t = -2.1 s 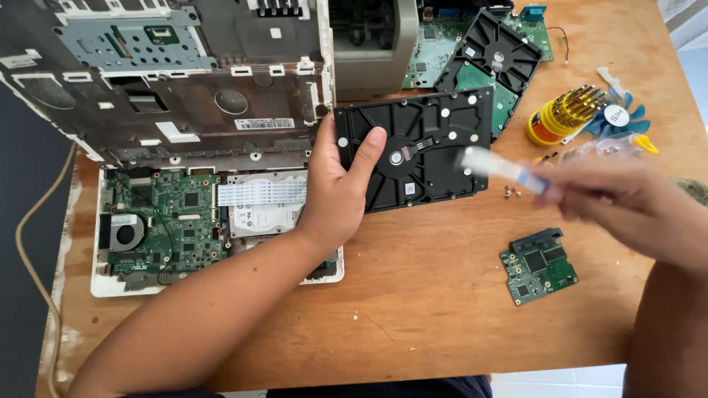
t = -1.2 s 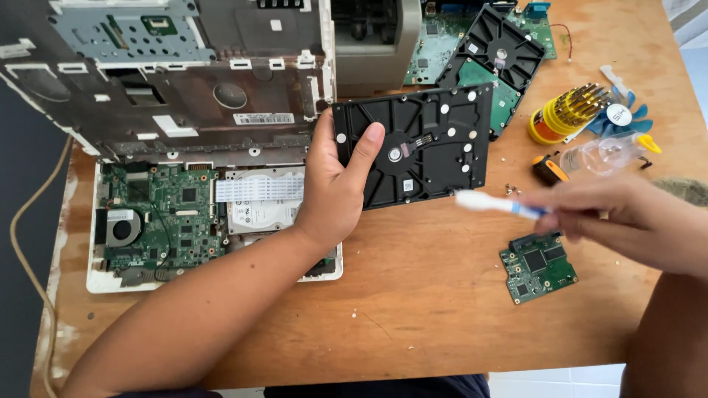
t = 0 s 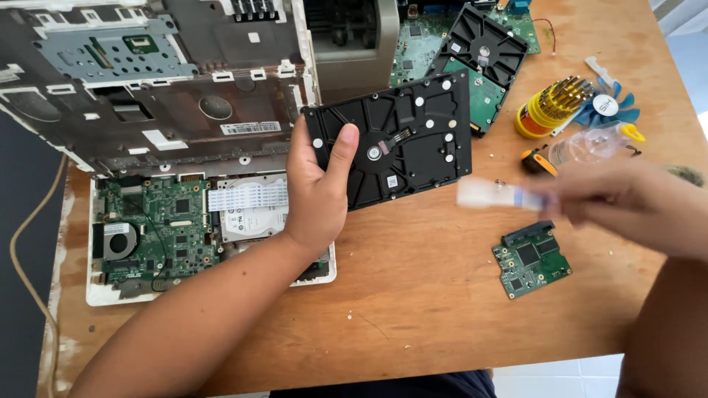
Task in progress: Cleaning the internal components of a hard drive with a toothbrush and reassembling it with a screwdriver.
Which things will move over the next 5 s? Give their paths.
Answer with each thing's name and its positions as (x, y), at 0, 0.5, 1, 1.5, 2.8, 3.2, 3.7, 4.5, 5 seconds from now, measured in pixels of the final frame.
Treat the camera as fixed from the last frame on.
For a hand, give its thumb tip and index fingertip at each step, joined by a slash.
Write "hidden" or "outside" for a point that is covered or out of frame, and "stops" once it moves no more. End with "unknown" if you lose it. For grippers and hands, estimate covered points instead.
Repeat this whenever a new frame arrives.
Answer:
black hard drive: (389, 144) (399, 157) (404, 168) (407, 170) (408, 171) (402, 172) (405, 174) (404, 171) (398, 163)
white and blue toothbrush: (529, 199) (477, 179) (455, 185) (431, 200) (442, 171) (429, 180) (429, 172) (422, 232) (441, 228)
left hand: (348, 126)/(345, 114) (338, 130)/(351, 143) (341, 139)/(345, 166) (349, 143)/(359, 160) (337, 142)/(365, 159) (317, 150)/(377, 146) (317, 157)/(382, 149) (347, 142)/(367, 153) (321, 131)/(327, 162)
right hand: (568, 206)/(520, 191) (505, 199)/(474, 162) (476, 207)/(447, 167) (458, 219)/(426, 187) (457, 190)/(441, 153) (450, 201)/(429, 169) (447, 187)/(425, 155) (450, 247)/(410, 223) (474, 242)/(432, 226)

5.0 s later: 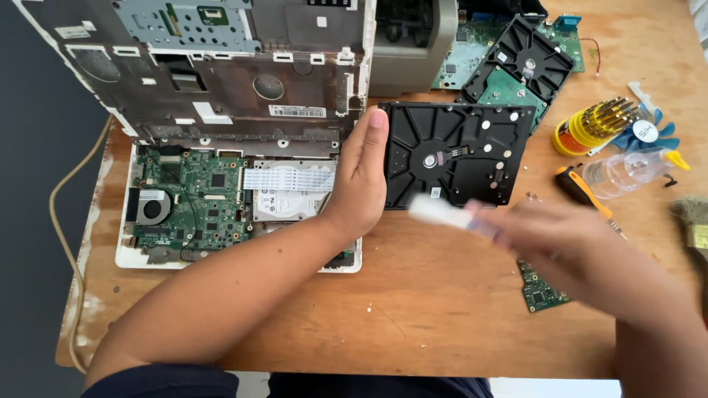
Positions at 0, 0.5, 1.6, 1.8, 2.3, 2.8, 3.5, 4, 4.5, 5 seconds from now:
black hard drive: (449, 156) (446, 154) (447, 156) (448, 159) (452, 161) (449, 161) (457, 170) (447, 161) (449, 159) (440, 148)
white and blue toothbrush: (481, 227) (503, 197) (473, 228) (480, 208) (450, 226) (469, 202) (491, 179) (445, 218) (508, 181) (502, 200)
left hand: (377, 116)/(375, 149) (370, 114)/(389, 96) (375, 115)/(376, 147) (377, 119)/(374, 150) (381, 119)/(381, 152) (379, 118)/(377, 151) (397, 130)/(402, 160) (379, 123)/(380, 155) (374, 120)/(399, 135) (357, 118)/(365, 105)
right hand: (514, 244)/(472, 223) (538, 226)/(502, 183) (502, 248)/(458, 211) (500, 232)/(473, 191) (477, 247)/(442, 214) (492, 228)/(468, 189) (505, 196)/(493, 157) (470, 241)/(442, 203) (535, 210)/(513, 164) (530, 234)/(498, 188)

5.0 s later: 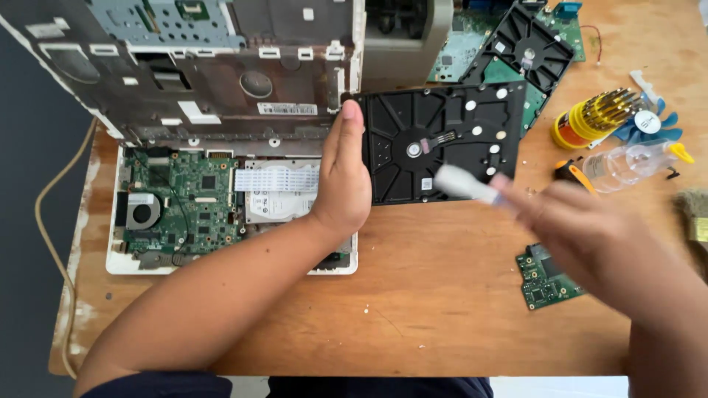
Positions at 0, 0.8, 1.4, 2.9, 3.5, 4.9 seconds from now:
black hard drive: (436, 145) (445, 156) (457, 165) (494, 165) (472, 138) (442, 140)
white and blue toothbrush: (501, 199) (514, 179) (524, 156) (637, 148) (583, 122) (620, 167)
left hand: (349, 116)/(357, 100) (365, 116)/(392, 123) (387, 119)/(387, 155) (459, 197)/(452, 156) (448, 166)/(441, 123) (381, 100)/(386, 102)
right hand: (530, 233)/(497, 187) (540, 211)/(515, 162) (543, 180)/(530, 134) (602, 174)/outside (597, 166)/(586, 119) (644, 186)/(618, 156)

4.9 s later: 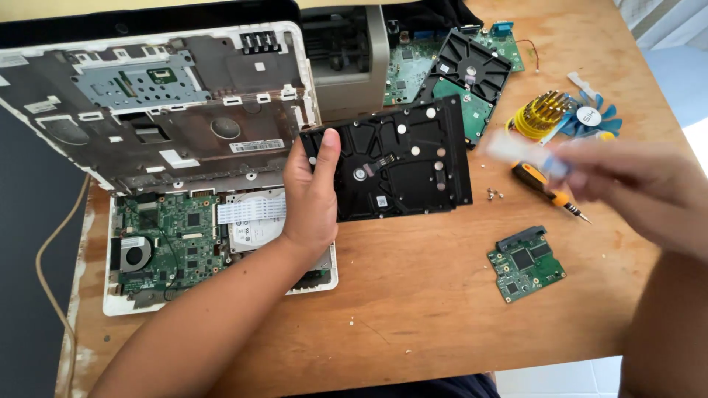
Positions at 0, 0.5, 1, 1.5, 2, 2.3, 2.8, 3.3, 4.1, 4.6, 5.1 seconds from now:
black hard drive: (389, 161) (391, 180) (390, 180) (395, 182) (394, 176) (397, 179) (404, 162) (399, 124) (399, 131) (400, 129) (384, 126)
white and blue toothbrush: (553, 166) (537, 176) (527, 161) (532, 160) (520, 164) (530, 209) (516, 221) (497, 146) (479, 163) (494, 151) (440, 203)
left hand: (329, 135)/(337, 136) (330, 133)/(348, 128) (333, 130)/(349, 132) (334, 134)/(355, 133) (334, 132)/(350, 135) (336, 136)/(352, 141) (340, 136)/(354, 135) (333, 133)/(352, 134) (334, 140)/(358, 136) (334, 140)/(348, 140) (330, 143)/(338, 137)
right hand: (576, 180)/(549, 156) (554, 190)/(519, 171) (540, 174)/(509, 150) (540, 172)/(522, 142) (524, 179)/(502, 152) (544, 212)/(504, 199) (536, 225)/(496, 212) (499, 162)/(484, 143) (492, 173)/(476, 180) (506, 166)/(491, 154) (457, 221)/(431, 190)

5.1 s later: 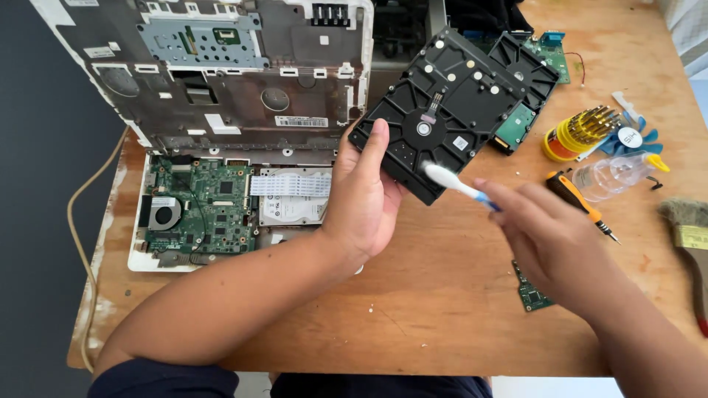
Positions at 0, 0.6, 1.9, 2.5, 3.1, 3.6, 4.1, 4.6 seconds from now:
black hard drive: (437, 114) (439, 120) (447, 195) (447, 203) (447, 210) (455, 214) (446, 210) (446, 210)
white and blue toothbrush: (483, 198) (474, 224) (578, 150) (530, 162) (520, 168) (522, 169) (556, 226) (537, 227)
small green circuit board: (532, 291) (532, 291) (532, 291) (532, 291) (532, 291) (532, 291) (532, 291) (574, 261)
left hand: (381, 124)/(387, 119) (388, 138)/(386, 110) (423, 142)/(422, 162) (416, 153)/(417, 152) (449, 180)/(433, 156) (450, 271)/(453, 159) (453, 260)/(443, 163) (476, 265)/(457, 155)
right hand: (498, 218)/(476, 184) (494, 244)/(464, 210) (577, 163)/(549, 147) (513, 183)/(498, 167) (501, 188)/(485, 175) (503, 189)/(493, 178) (556, 261)/(557, 244) (563, 253)/(578, 254)

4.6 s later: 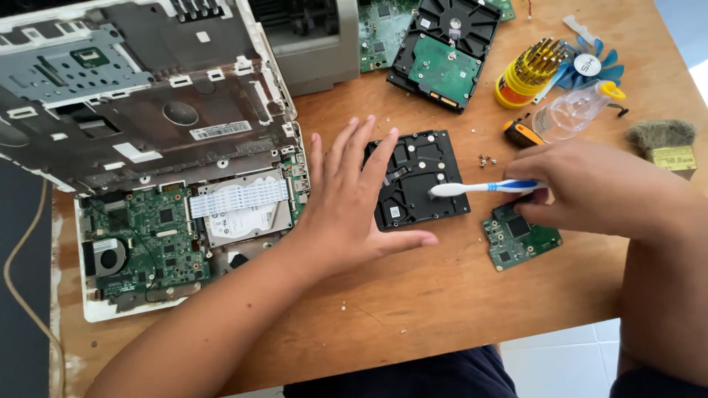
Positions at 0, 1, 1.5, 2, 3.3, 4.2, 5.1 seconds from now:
white and blue toothbrush: (498, 187) (425, 143) (447, 125) (450, 126) (450, 135) (464, 127) (429, 132)
small green circuit board: (521, 233) (371, 138) (371, 136) (376, 143) (388, 154) (385, 152) (363, 133)
left hand: (434, 245)/(394, 130) (363, 157)/(352, 115) (366, 157)/(351, 117) (369, 163)/(358, 120) (374, 169)/(371, 125) (374, 169)/(371, 126) (359, 157)/(357, 113)
right hand: (528, 210)/(542, 208) (448, 159)/(421, 127) (479, 136)/(444, 112) (470, 136)/(450, 114) (466, 138)/(454, 126) (483, 131)/(477, 114) (454, 142)/(430, 117)

